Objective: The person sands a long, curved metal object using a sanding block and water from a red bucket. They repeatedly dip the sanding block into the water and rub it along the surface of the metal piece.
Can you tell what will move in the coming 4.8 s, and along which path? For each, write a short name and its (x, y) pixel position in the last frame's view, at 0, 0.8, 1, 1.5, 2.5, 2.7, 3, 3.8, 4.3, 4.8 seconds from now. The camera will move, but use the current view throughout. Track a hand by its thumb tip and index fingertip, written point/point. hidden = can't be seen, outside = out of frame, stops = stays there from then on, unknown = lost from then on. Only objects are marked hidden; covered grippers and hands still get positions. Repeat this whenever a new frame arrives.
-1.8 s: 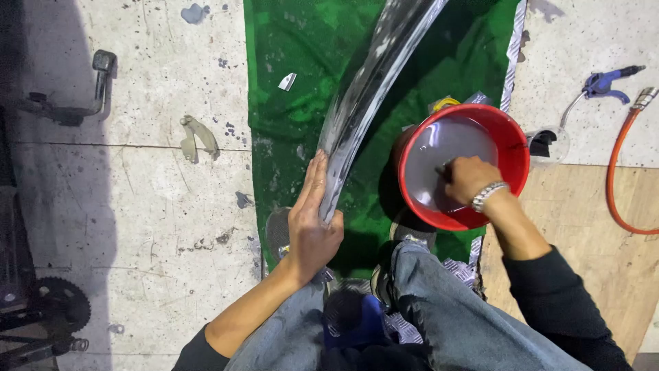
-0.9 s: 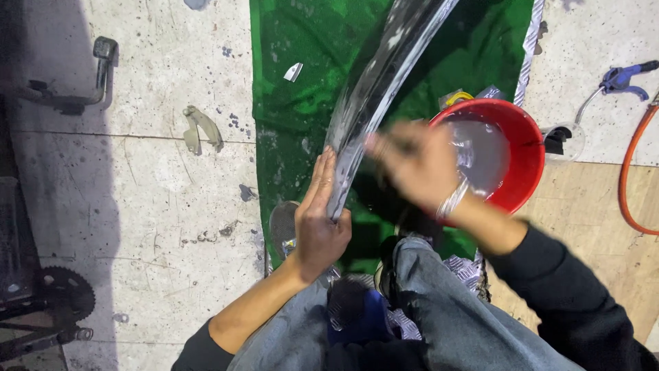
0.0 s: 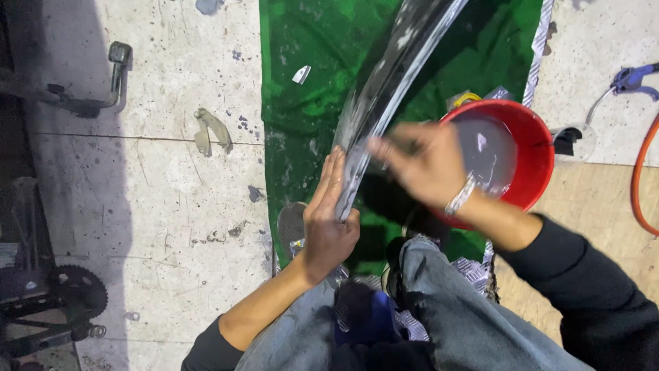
long curved black and gray panel: (383, 88) (384, 87) (386, 92) (380, 88) (402, 89) (414, 96) (442, 93) (400, 96) (397, 88) (407, 101)
dark olive sanding pad: (395, 147) (411, 126) (406, 132) (371, 192) (419, 171) (436, 179) (465, 180) (469, 136) (422, 155) (443, 130)
left hand: (349, 202)/(345, 152) (350, 206)/(343, 156) (353, 206)/(347, 159) (352, 195)/(344, 151) (384, 202)/(336, 165) (403, 211)/(363, 166) (434, 198)/(389, 151) (400, 150)/(368, 142) (400, 153)/(371, 137) (414, 157)/(379, 129)
right hand: (372, 141)/(391, 163) (384, 117)/(398, 148) (380, 127)/(398, 152) (352, 190)/(367, 206) (394, 179)/(407, 163) (417, 187)/(429, 172) (445, 184)/(456, 170) (468, 138)/(467, 141) (405, 153)/(413, 147) (433, 123)/(438, 123)

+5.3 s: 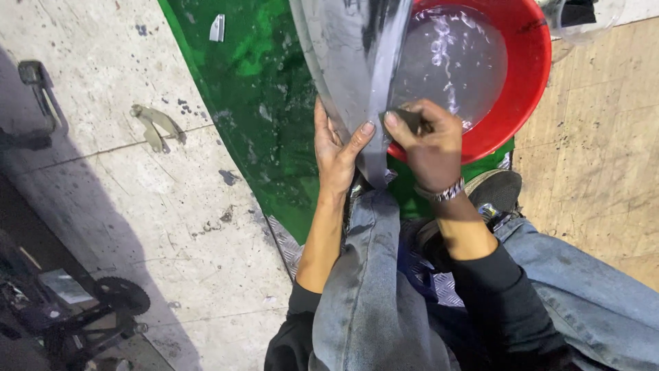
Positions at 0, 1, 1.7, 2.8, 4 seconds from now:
long curved black and gray panel: (350, 46) (350, 46) (356, 47) (363, 54) (365, 56)
dark olive sanding pad: (406, 123) (426, 50) (446, 17) (427, 90) (424, 128)
left hand: (371, 130)/(332, 89) (372, 135)/(334, 93) (376, 138)/(338, 96) (381, 142)/(345, 101) (390, 143)/(343, 101)
right hand: (387, 119)/(399, 124) (401, 45)/(410, 34) (425, 11)/outside (404, 102)/(420, 92) (403, 144)/(413, 136)

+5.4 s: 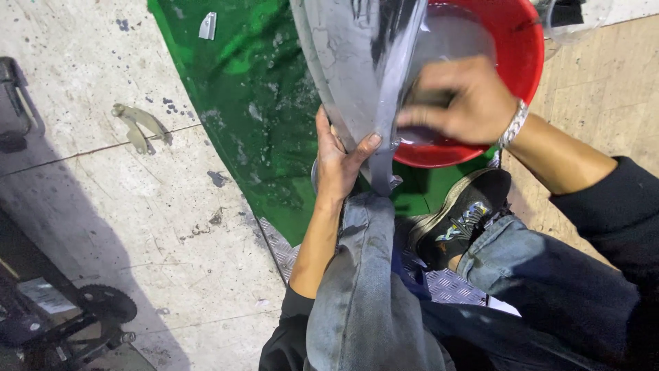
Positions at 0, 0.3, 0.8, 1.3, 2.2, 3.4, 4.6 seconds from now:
long curved black and gray panel: (358, 49) (356, 49) (360, 49) (363, 47) (360, 43) (364, 37) (364, 22)
dark olive sanding pad: (427, 99) (434, 84) (430, 90) (418, 124) (397, 118) (394, 72) (401, 19)
left hand: (377, 142)/(336, 98) (377, 144)/(336, 100) (377, 142)/(337, 98) (379, 141)/(341, 98) (377, 142)/(339, 99) (403, 129)/(404, 81) (435, 87)/(439, 25)
right hand: (400, 122)/(427, 115) (402, 104)/(436, 101) (402, 114)/(428, 105) (401, 145)/(400, 131) (383, 116)/(408, 104) (413, 115)/(427, 75) (380, 153)/(406, 116)

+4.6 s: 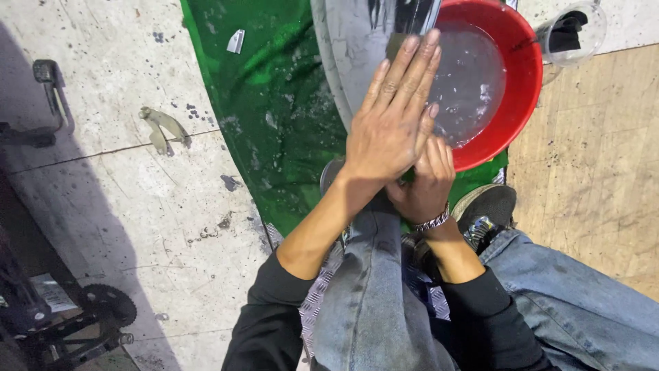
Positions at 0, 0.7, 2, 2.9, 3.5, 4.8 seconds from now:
long curved black and gray panel: (371, 49) (378, 48) (378, 47) (377, 38) (377, 38) (382, 41)
dark olive sanding pad: (404, 47) (397, 53) (410, 3) (401, 65) (412, 13) hidden
left hand: (434, 106)/(437, 53) (420, 53)/(374, 1) (436, 0)/outside (426, 74)/(382, 28) (441, 29)/outside unknown

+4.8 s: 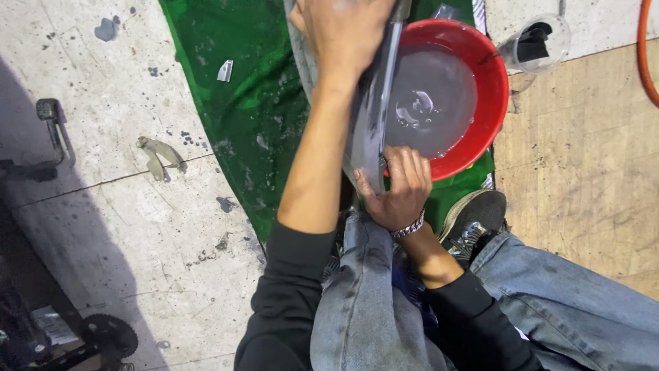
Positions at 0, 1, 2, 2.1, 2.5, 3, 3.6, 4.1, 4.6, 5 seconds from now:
dark olive sanding pad: hidden (362, 111) (368, 126) (376, 85) (364, 161) (370, 156) (369, 157) (372, 142) (371, 107) (371, 108)
right hand: (357, 168)/(381, 150) (357, 173)/(383, 149) (357, 185)/(389, 148) (356, 186)/(389, 149) (359, 187)/(388, 151) (363, 192)/(388, 150) (365, 190)/(389, 152) (359, 187)/(387, 150) stops

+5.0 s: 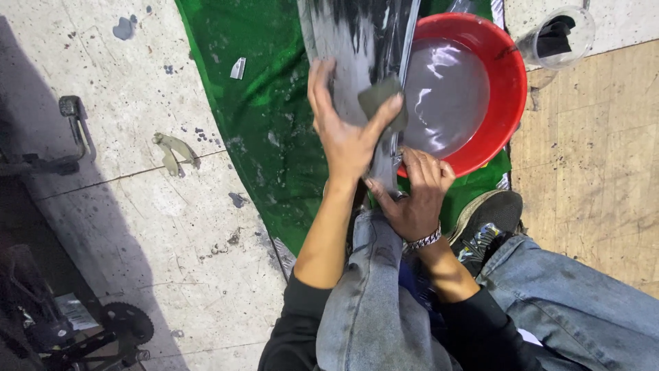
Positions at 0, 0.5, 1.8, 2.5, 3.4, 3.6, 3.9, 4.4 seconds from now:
long curved black and gray panel: (359, 57) (365, 58) (365, 61) (365, 58) (375, 54) (373, 51) (370, 53) (368, 53)
dark olive sanding pad: (382, 104) (366, 110) (366, 122) (362, 24) (362, 56) (357, 64) (361, 34) (363, 23)
left hand: (401, 106)/(332, 63) (367, 118)/(319, 85) (408, 156)/(369, 103) (419, 75)/(370, 16) (416, 100)/(367, 42) (417, 110)/(363, 50) (424, 79)/(366, 19) (426, 70)/(371, 10)
right hand: (364, 182)/(395, 150) (358, 162)/(396, 135) (374, 159)/(395, 142) (364, 169)/(403, 134) (364, 176)/(396, 139) (369, 170)/(404, 139) (359, 174)/(400, 136) (363, 169)/(398, 135)

